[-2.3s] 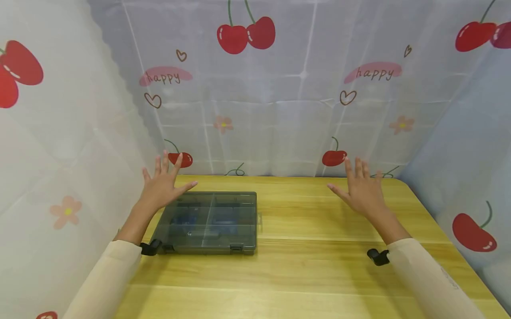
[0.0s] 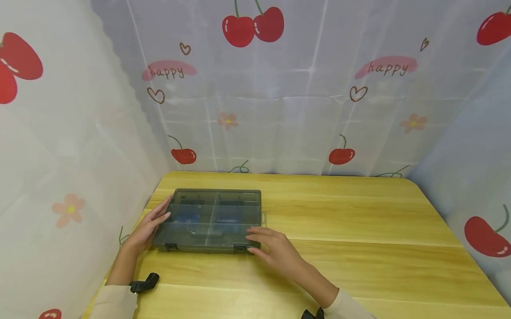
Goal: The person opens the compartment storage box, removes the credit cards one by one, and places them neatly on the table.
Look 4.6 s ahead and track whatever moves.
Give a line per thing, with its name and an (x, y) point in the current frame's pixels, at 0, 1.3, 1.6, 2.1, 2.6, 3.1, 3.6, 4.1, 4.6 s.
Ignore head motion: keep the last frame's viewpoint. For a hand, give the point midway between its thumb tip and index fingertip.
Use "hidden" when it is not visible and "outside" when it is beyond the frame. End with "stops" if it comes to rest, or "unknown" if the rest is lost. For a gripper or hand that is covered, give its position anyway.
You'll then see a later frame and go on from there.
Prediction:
right hand: (249, 244) (247, 249) (245, 249) (245, 257) (243, 257) (233, 249) (209, 244) (187, 245) (179, 244)

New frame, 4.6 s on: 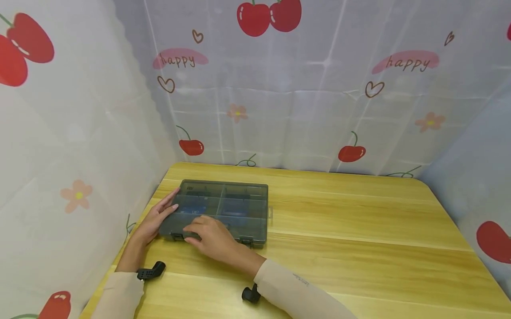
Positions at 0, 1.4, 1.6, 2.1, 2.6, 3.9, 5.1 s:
right hand: (186, 236) (181, 237) (181, 238) (181, 238) (181, 242) (192, 243) (263, 224)

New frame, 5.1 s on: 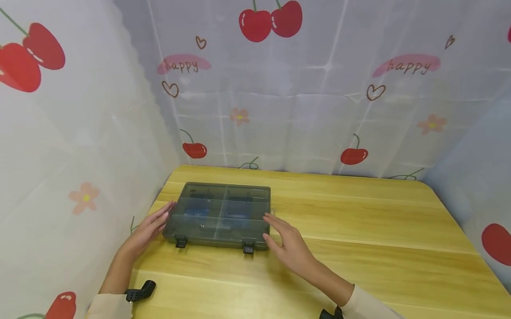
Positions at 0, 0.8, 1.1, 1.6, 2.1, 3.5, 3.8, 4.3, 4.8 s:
left hand: (172, 208) (171, 222) (171, 222) (169, 216) (160, 200) (173, 182) (173, 179) (173, 177) (173, 173)
right hand: (265, 226) (269, 238) (269, 239) (270, 234) (271, 222) (274, 192) (272, 190) (273, 185) (277, 180)

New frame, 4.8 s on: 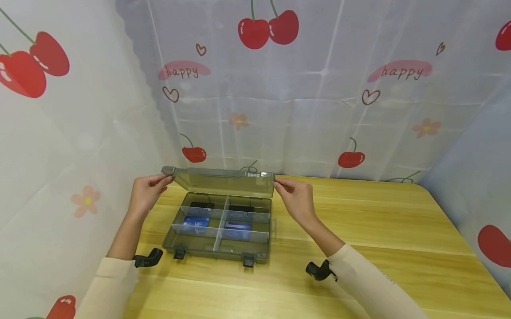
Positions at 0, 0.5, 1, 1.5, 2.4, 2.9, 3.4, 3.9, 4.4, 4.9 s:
left hand: (173, 176) (177, 171) (183, 172) (188, 177) (190, 183) (193, 186) (194, 189) (194, 191) (192, 193) (183, 201)
right hand: (275, 182) (275, 175) (275, 177) (274, 182) (277, 183) (277, 187) (278, 192) stops

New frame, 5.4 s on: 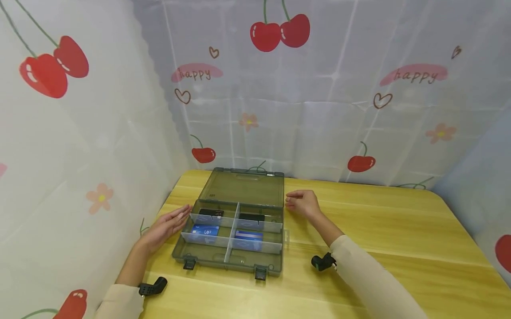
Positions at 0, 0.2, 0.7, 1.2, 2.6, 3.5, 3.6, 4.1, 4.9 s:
right hand: (289, 198) (292, 196) (285, 197) (274, 200) (264, 208) stops

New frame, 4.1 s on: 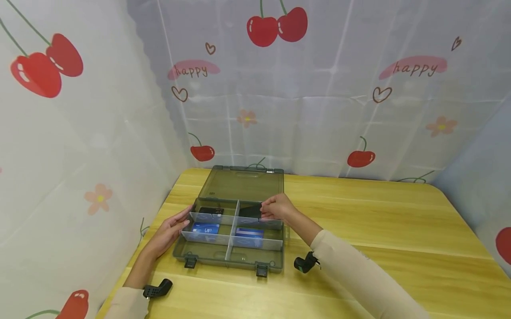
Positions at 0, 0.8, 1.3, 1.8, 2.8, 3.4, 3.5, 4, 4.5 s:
plain black card: (252, 212) (252, 210) (254, 208) (257, 205) (272, 199) (282, 196) (284, 195) (297, 188) (307, 184)
right hand: (263, 209) (264, 206) (267, 203) (270, 201) (288, 195) (298, 193) (299, 193) (313, 187) (323, 184)

